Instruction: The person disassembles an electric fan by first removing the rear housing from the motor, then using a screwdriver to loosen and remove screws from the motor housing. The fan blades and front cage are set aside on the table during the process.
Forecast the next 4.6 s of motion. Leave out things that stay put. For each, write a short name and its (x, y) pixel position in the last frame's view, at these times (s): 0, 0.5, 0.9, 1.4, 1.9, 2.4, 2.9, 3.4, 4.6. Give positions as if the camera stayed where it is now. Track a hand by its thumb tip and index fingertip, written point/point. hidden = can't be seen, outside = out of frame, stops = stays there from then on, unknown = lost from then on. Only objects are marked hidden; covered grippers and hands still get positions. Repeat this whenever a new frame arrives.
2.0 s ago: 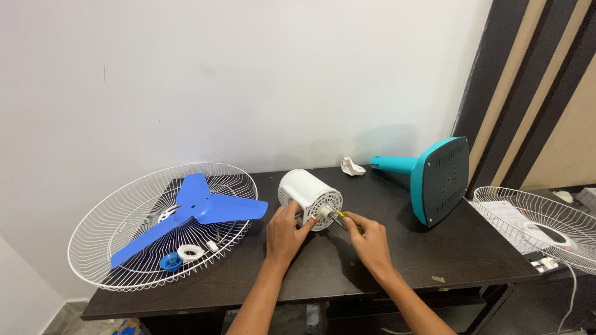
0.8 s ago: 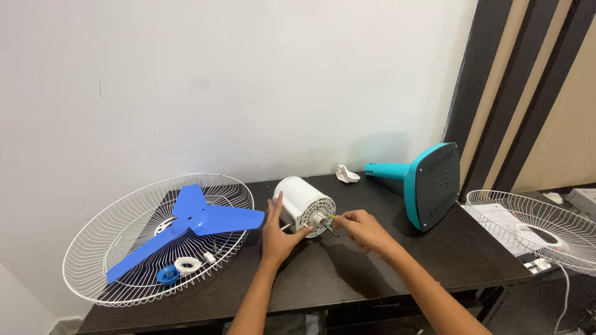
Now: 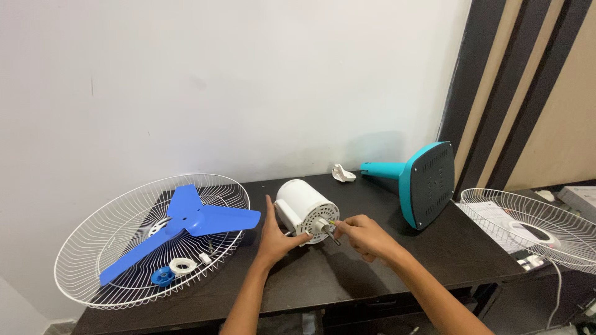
right hand: (337, 224)/(337, 240) (331, 225)/(334, 230) (329, 227)/(341, 233) (332, 232)/(338, 227) (328, 221)/(328, 225) (340, 232)/(331, 216) (336, 233)/(330, 217) (333, 224)/(331, 216) (332, 230)/(343, 215)

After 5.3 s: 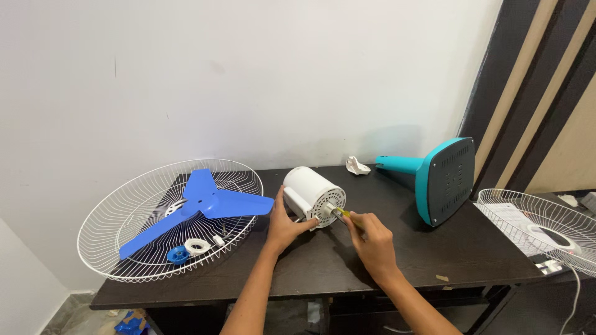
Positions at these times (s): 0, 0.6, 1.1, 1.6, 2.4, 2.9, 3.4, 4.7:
left hand: (319, 223)/(281, 185) (318, 223)/(281, 187) (318, 224)/(281, 187) (318, 224)/(281, 186) (318, 223)/(281, 187) (319, 222)/(280, 185) (321, 215)/(315, 190) (319, 208)/(314, 191)

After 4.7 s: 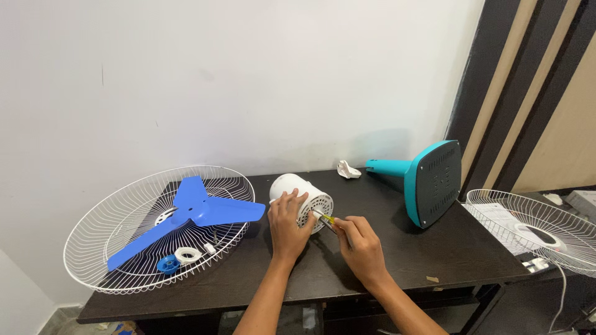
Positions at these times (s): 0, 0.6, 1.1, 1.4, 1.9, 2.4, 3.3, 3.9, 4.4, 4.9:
left hand: (312, 213)/(306, 196) (312, 213)/(307, 196) (313, 214)/(307, 196) (312, 214)/(307, 196) (313, 214)/(307, 196) (312, 214)/(306, 196) (312, 214)/(306, 195) (312, 215)/(307, 196) (317, 216)/(316, 203) (318, 217)/(316, 210)

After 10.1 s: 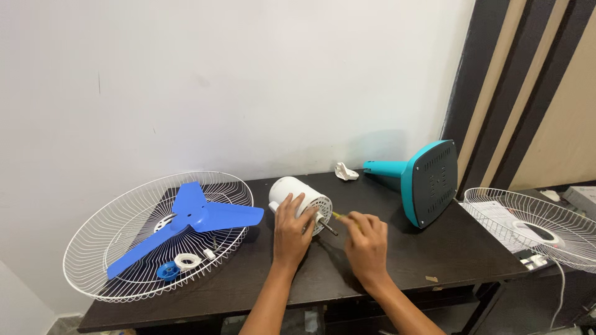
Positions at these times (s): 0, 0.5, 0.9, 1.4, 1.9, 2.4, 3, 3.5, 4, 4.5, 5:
yellow-handled screwdriver: (342, 218) (345, 212) (344, 214) (343, 215) (341, 217) (343, 216) (343, 243) (347, 241) (363, 224) (381, 222) (382, 223)
left hand: (315, 220)/(317, 210) (315, 217)/(312, 214) (313, 221)/(315, 210) (315, 218)/(314, 212) (316, 214)/(310, 212) (319, 216)/(311, 212) (332, 227)/(321, 224) (332, 228)/(321, 223) (313, 215)/(299, 195) (305, 212)/(301, 196) (304, 212)/(300, 197)
right hand: (346, 225)/(341, 217) (347, 222)/(348, 209) (344, 223)/(345, 211) (344, 224)/(344, 212) (342, 224)/(343, 213) (344, 226)/(346, 214) (332, 236)/(334, 226) (340, 231)/(339, 226) (366, 228)/(368, 224) (387, 225)/(386, 220) (387, 227)/(385, 220)

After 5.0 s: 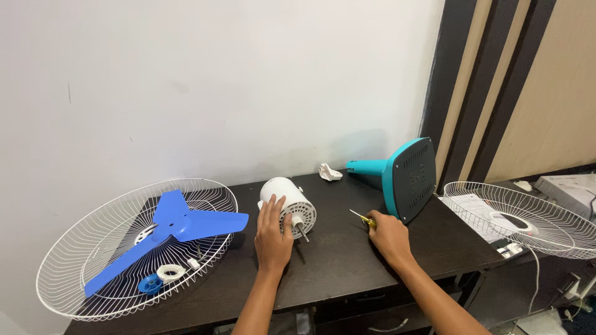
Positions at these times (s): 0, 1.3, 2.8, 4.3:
yellow-handled screwdriver: (367, 221) (322, 233) (319, 223) (317, 221)
left hand: (289, 215)/(284, 200) (281, 217)/(259, 210) (293, 211)/(266, 203) (292, 212)/(265, 204)
right hand: (372, 224)/(369, 217) (318, 234)/(317, 236) (322, 228)/(320, 221) (318, 231)/(321, 220)

